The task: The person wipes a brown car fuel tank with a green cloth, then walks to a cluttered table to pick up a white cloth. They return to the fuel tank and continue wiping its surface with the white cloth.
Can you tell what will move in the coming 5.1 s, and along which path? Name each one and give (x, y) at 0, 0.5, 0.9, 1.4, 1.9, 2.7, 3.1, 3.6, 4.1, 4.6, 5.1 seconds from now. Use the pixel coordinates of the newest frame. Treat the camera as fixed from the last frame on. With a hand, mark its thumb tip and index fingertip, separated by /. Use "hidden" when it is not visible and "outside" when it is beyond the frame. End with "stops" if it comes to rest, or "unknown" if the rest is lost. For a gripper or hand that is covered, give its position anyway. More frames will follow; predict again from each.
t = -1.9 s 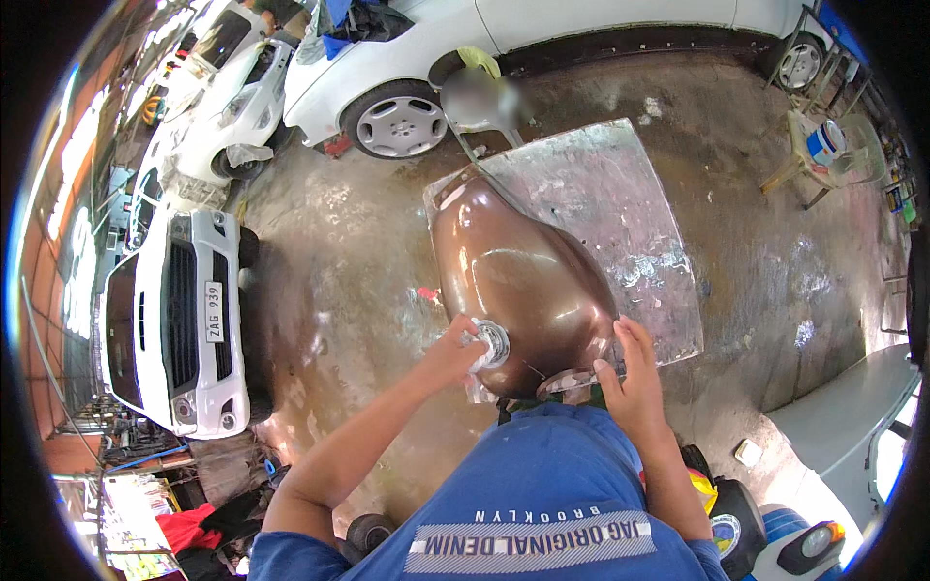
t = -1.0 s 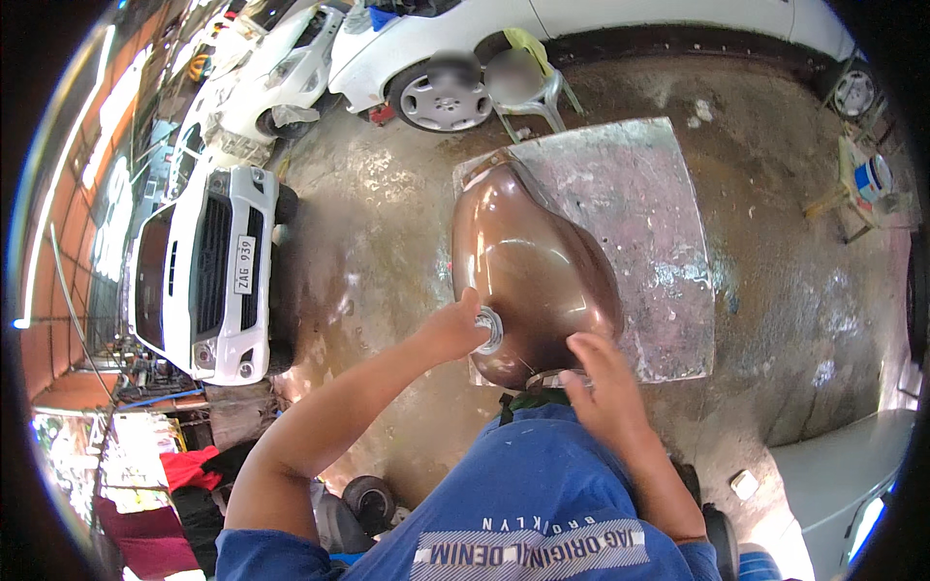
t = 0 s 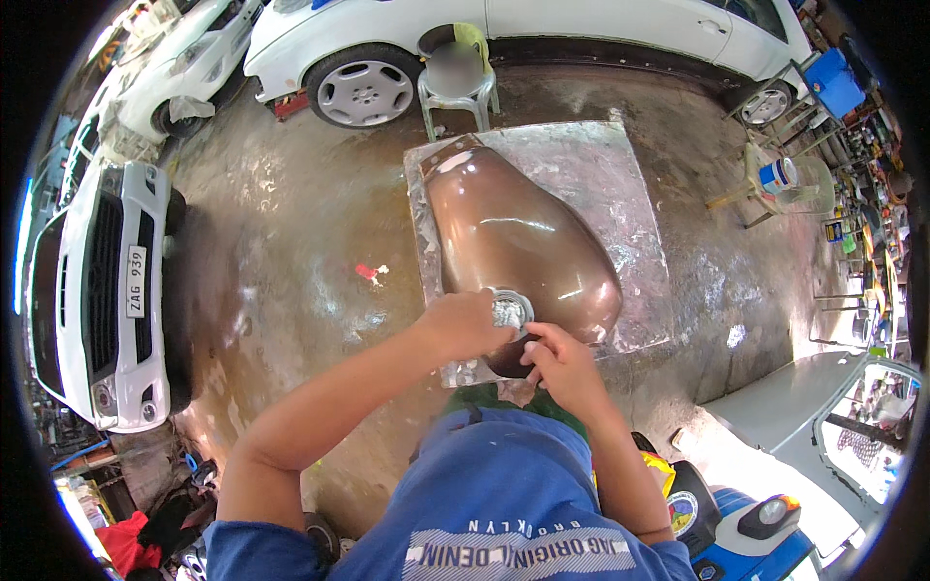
crumpled white cloth: (506, 312) (478, 315) (486, 319) (489, 322) (487, 320) (492, 319) (493, 320) (494, 322) (491, 314) (526, 321) (525, 321)
left hand: (505, 330)/(478, 308) (498, 316)/(481, 316) (495, 324)/(468, 324) (484, 336)/(475, 309) (496, 332)/(465, 304) (494, 329)/(478, 304) (493, 328)/(483, 304) (495, 330)/(483, 303) (476, 346)/(481, 295) (406, 393)/(414, 380) (379, 383)/(384, 378)
right hand: (535, 350)/(533, 328) (559, 355)/(608, 286) (563, 358)/(607, 290) (563, 357)/(606, 291) (564, 358)/(606, 291) (564, 350)/(601, 284) (561, 352)/(601, 283) (563, 350)/(603, 282) (516, 359)/(496, 298) (527, 342)/(534, 308) (519, 325)/(535, 314)

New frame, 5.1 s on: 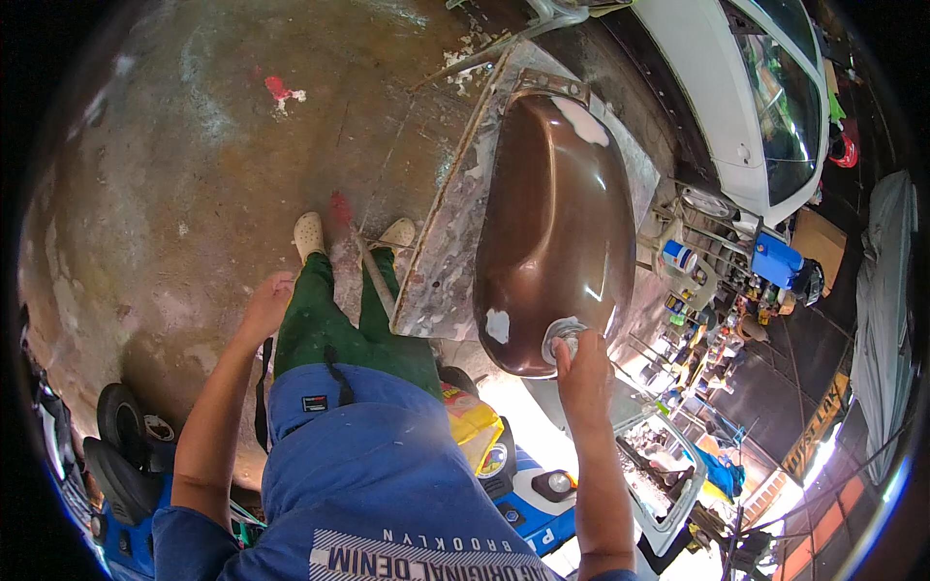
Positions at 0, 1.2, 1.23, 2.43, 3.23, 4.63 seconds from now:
crumpled white cloth: (567, 343) (570, 343) (570, 344) (570, 348) (551, 325) (542, 325)
left hand: (285, 287)/(288, 277) (290, 272)/(292, 264) (290, 271)/(292, 263) (368, 298)/(375, 277) (555, 344)/(550, 301) (540, 353)/(558, 331)
right hand: (560, 344)/(579, 342) (560, 362)/(569, 337) (560, 361)/(570, 337) (564, 350)/(590, 339) (552, 382)/(577, 344) (594, 381)/(609, 358)

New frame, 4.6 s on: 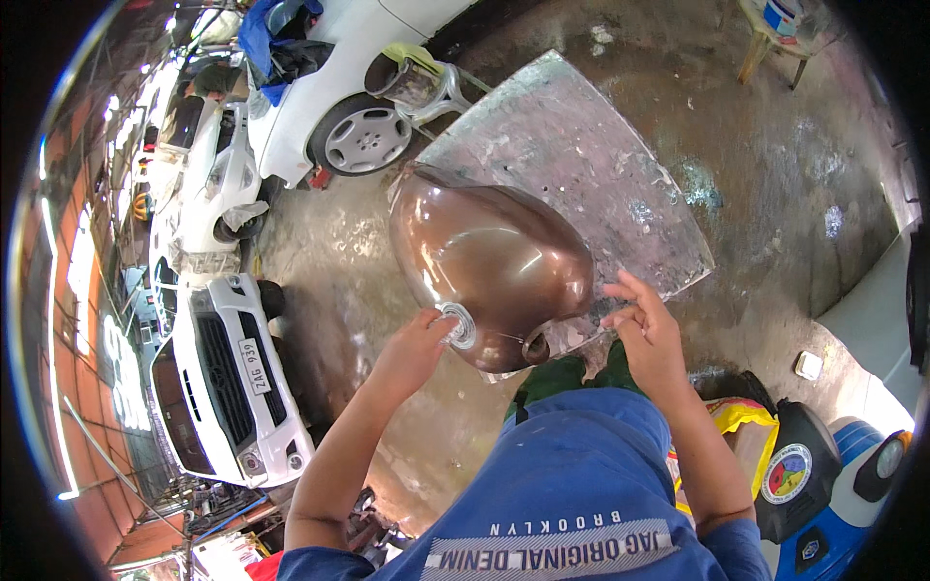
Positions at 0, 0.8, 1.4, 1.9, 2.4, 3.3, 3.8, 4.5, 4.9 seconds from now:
crumpled white cloth: (452, 324) (452, 327) (464, 319) (467, 319) (471, 318) (454, 325) (446, 327) stops
left hand: (443, 347)/(454, 320) (448, 343)/(456, 306) (459, 327)/(465, 302) (466, 319)/(462, 302) (471, 316)/(466, 301) (457, 331)/(457, 293) (442, 351)/(432, 316) (483, 420)/(484, 415) (429, 364)/(425, 341)
right hand: (624, 320)/(622, 274) (625, 423)/(642, 387) (615, 455)/(632, 425) (607, 462)/(629, 439) (610, 464)/(634, 444) (608, 459)/(626, 439) (629, 446)/(636, 424) (638, 433)/(647, 421) (640, 434)/(648, 416)

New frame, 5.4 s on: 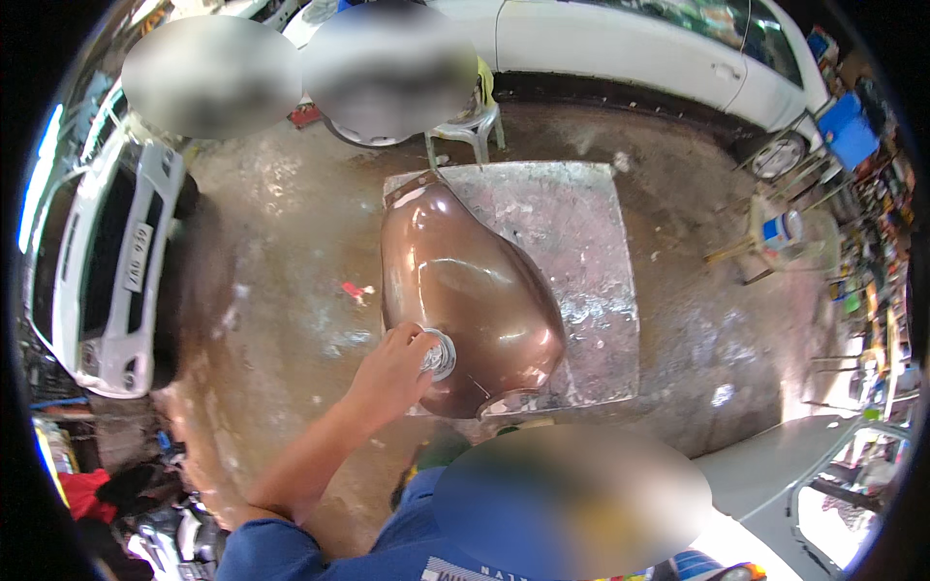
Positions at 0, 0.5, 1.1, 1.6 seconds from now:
left hand: (426, 375)/(432, 344) (421, 380)/(417, 342) (430, 391)/(437, 360) (520, 369)/(517, 333)
right hand: (558, 524)/(556, 521) (580, 515)/(581, 510) (574, 498)/(572, 499) (593, 465)/(600, 457)

